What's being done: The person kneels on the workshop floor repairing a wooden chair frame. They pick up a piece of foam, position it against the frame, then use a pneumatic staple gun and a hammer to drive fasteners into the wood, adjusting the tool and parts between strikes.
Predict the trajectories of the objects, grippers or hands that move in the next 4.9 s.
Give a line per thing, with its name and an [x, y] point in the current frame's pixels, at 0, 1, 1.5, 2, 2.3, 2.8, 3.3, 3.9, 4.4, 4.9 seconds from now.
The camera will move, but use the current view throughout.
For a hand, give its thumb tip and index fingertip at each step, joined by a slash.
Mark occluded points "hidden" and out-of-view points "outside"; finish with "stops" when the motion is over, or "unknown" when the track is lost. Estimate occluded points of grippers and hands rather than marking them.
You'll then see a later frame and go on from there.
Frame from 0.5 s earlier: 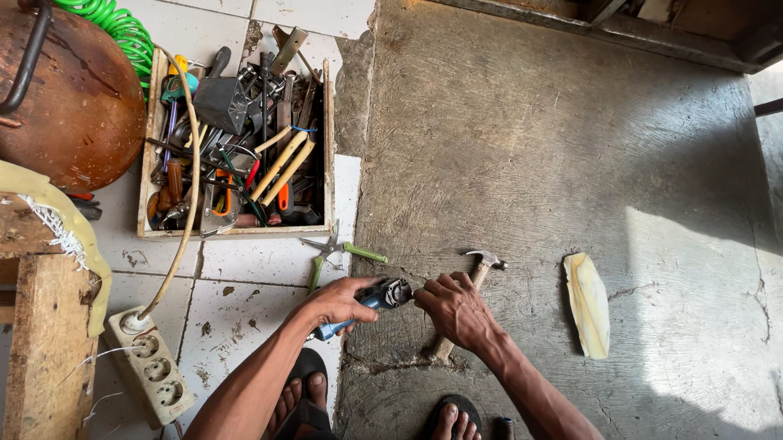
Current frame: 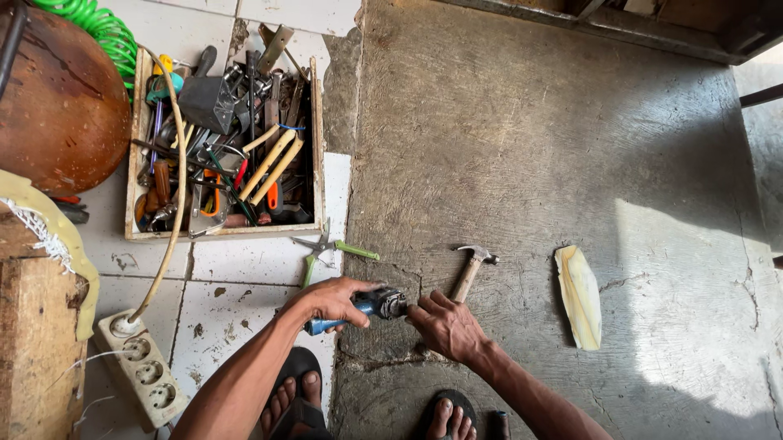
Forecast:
blue pneumatic staple gun: [361, 308] [356, 292] [362, 297] [365, 301] [368, 310] [375, 308] [386, 311] [393, 315] [393, 315] [386, 313]
left hand: [367, 325]/[381, 284] [365, 309]/[370, 270] [368, 311]/[375, 270] [372, 318]/[380, 275] [377, 326]/[385, 281] [384, 325]/[381, 276] [398, 322]/[384, 276] [408, 324]/[388, 283] [410, 323]/[388, 283] [400, 323]/[380, 283]
right hand: [411, 321]/[417, 316] [404, 297]/[405, 298] [396, 301]/[402, 298] [404, 314]/[408, 312] [406, 323]/[411, 317] [410, 307]/[410, 314] [420, 297]/[421, 307] [427, 296]/[423, 310] [426, 297]/[425, 305] [420, 296]/[418, 313]

